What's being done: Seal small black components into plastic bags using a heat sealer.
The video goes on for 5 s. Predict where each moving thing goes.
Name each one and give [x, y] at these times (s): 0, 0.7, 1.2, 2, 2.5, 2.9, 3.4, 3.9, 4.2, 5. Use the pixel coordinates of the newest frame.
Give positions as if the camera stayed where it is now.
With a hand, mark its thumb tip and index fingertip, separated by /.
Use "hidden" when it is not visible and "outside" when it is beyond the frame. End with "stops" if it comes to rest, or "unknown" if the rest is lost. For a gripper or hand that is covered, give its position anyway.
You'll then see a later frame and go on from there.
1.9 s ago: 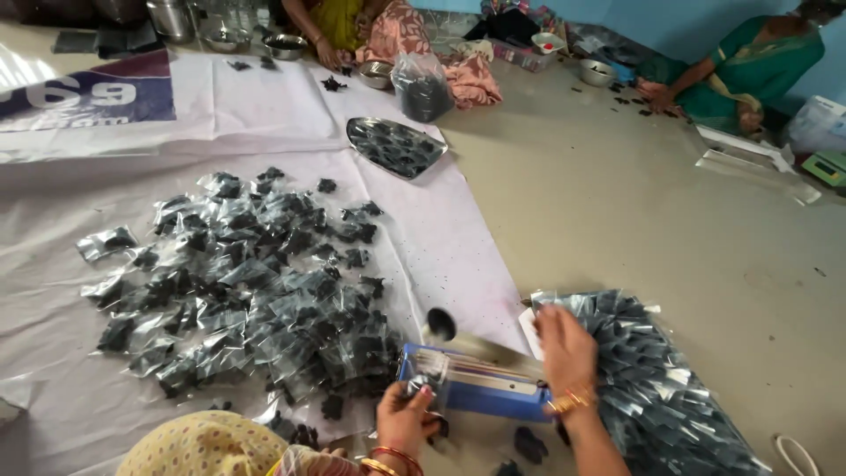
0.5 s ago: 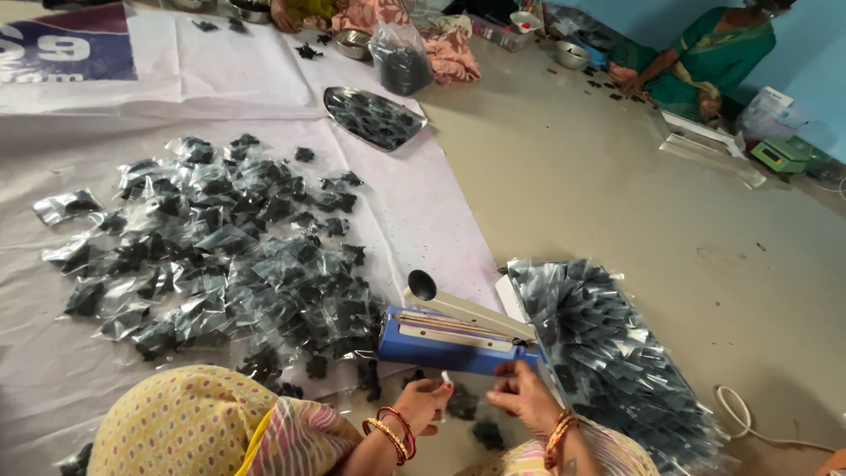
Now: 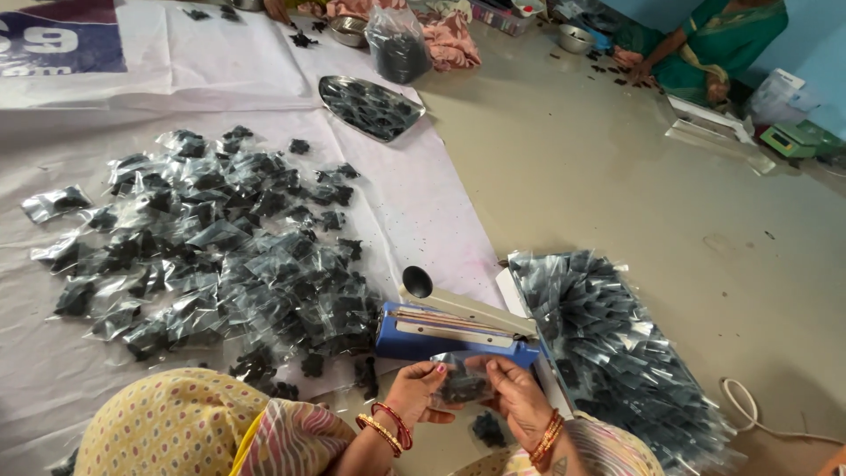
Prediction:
left hand: [442, 366]/[452, 371] [461, 393]/[458, 376] [459, 381]/[462, 378] [447, 363]/[467, 380] [443, 356]/[458, 371] [446, 362]/[466, 368] stops
right hand: [492, 363]/[475, 364] [483, 384]/[473, 366] [479, 383]/[474, 370] [478, 384]/[477, 376] [497, 368]/[494, 366] [505, 367]/[500, 364] [507, 366]/[498, 362] [505, 369]/[496, 367] [499, 386]/[497, 366] [506, 378]/[499, 374]

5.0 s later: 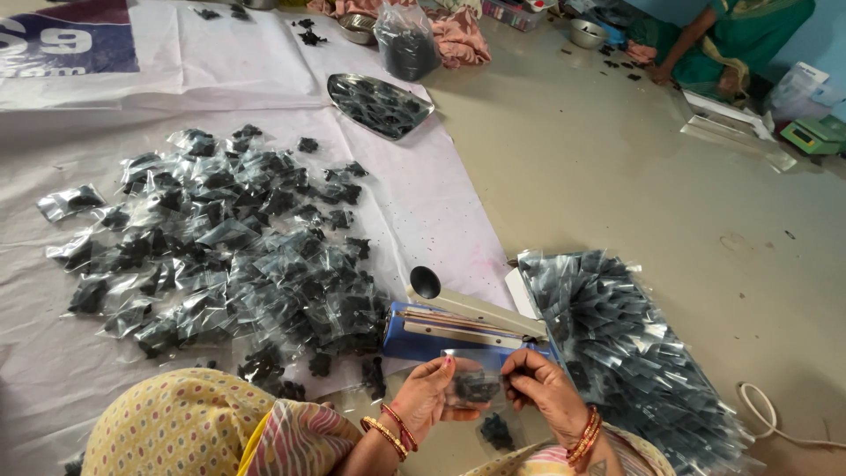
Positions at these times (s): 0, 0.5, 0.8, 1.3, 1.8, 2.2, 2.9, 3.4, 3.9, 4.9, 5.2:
small clear bag of black components: [473, 382] [472, 385] [474, 384] [474, 384] [475, 384] [475, 385] [471, 382] [470, 381] [470, 378] [470, 379] [448, 359]
left hand: [449, 358]/[474, 368] [452, 361]/[473, 369] [453, 360]/[476, 367] [451, 356]/[476, 366] [452, 356]/[477, 365] [452, 356]/[477, 366] [444, 350]/[465, 363] [444, 350]/[466, 362] [444, 351]/[466, 362] [444, 351]/[466, 364] [417, 335]/[442, 344]
right hand: [513, 379]/[506, 375] [494, 397]/[492, 381] [497, 390]/[498, 382] [507, 382]/[508, 377] [508, 386]/[508, 379] [507, 385]/[503, 375] [508, 377]/[499, 371] [510, 379]/[499, 375] [514, 376]/[505, 364] [493, 373]/[491, 364] [563, 351]/[554, 349]

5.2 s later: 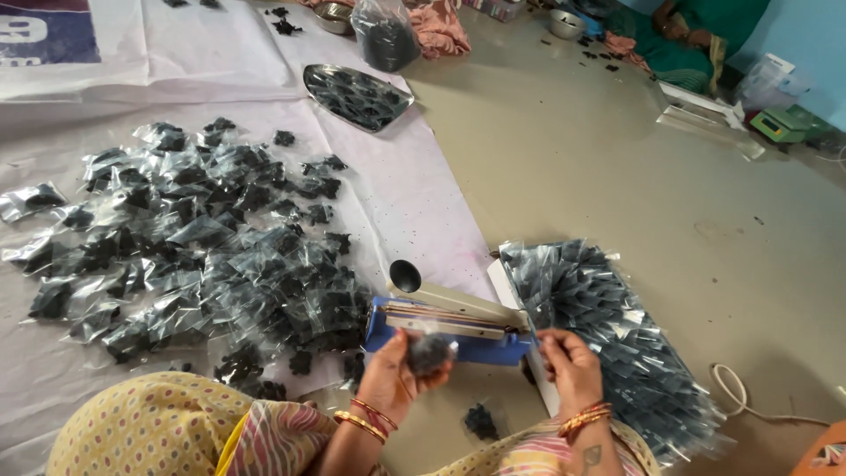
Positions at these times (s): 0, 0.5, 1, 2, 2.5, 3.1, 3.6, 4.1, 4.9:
small clear bag of black components: [430, 352] [387, 333] [417, 346] [430, 342] [430, 342] [425, 351] [435, 352] [434, 359] [426, 355]
left hand: [398, 329]/[423, 337] [362, 318]/[393, 320] [387, 326]/[413, 331] [425, 342]/[438, 338] [425, 343]/[437, 340] [425, 342]/[434, 341] [421, 338]/[427, 333] [428, 349]/[426, 346] [422, 356]/[415, 357]
right hand: [543, 340]/[534, 338] [508, 387]/[521, 372] [495, 361]/[500, 355] [435, 363]/[444, 339] [438, 359]/[446, 340] [439, 358]/[442, 347] [452, 351]/[453, 349] [450, 348]/[449, 350] [442, 342]/[441, 347]

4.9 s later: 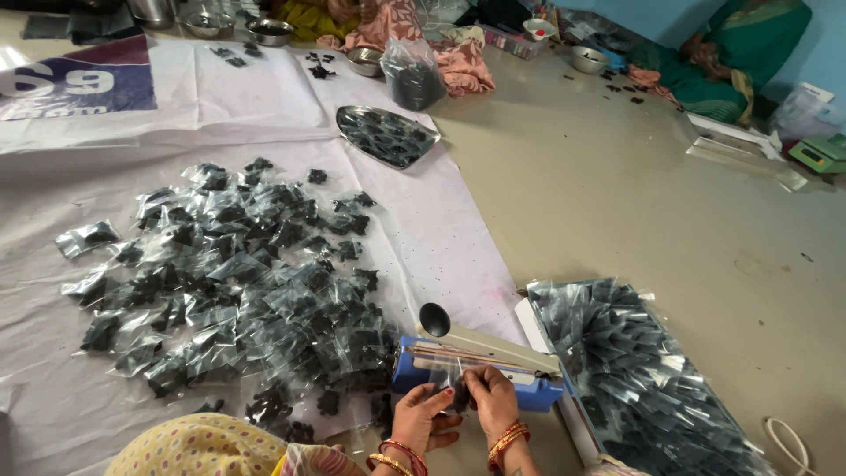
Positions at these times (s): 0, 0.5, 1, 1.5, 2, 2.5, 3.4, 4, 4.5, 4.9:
blue heat sealer with beige lever: [478, 362] [478, 362] [453, 376] [463, 378] [475, 364] stops
small clear bag of black components: [452, 386] [448, 385] [449, 385] [449, 387] [378, 360] hidden hidden hidden hidden hidden
small clear plastic bag: hidden hidden hidden hidden [430, 414] [427, 410] [452, 405] [452, 406] [454, 408] [456, 416]
left hand: [448, 387]/[442, 388] [447, 380]/[446, 385] [449, 377]/[450, 381] [448, 376]/[448, 387] [380, 358]/[380, 365] [376, 392]/[357, 393] [432, 388]/[446, 398] [425, 380]/[445, 391] [432, 384]/[449, 399] [435, 387]/[453, 405]
right hand: [468, 373]/[467, 378] [429, 292]/[435, 300] [370, 312]/[399, 330] [369, 313]/[396, 330] [497, 322]/[488, 328] [429, 423]/[431, 405] [456, 416]/[454, 401] [472, 423]/[472, 404] [459, 440]/[446, 399] [455, 442]/[445, 397]

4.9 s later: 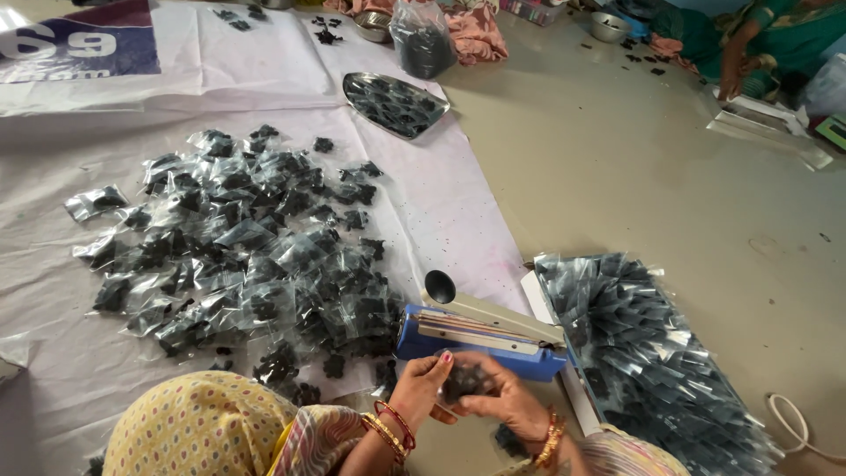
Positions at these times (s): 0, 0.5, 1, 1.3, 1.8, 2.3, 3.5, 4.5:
small clear plastic bag: [465, 381] [409, 363] [389, 359] [386, 341] [394, 356] [375, 335] [375, 339] [377, 342]
handful of small black components: hidden hidden [464, 396] [461, 394] [454, 407] [444, 410] [442, 417] [449, 391]
left hand: [446, 353]/[463, 371] [399, 332]/[402, 344] [367, 325]/[370, 350] [360, 314]/[371, 331] [353, 311]/[369, 330] [345, 311]/[360, 329] stops
right hand: [465, 404]/[456, 362] [460, 387]/[460, 382] [478, 363]/[451, 367] [461, 388]/[455, 376] [473, 385]/[447, 372] [471, 373]/[452, 367] [437, 438]/[452, 409] [720, 445]/[732, 439]

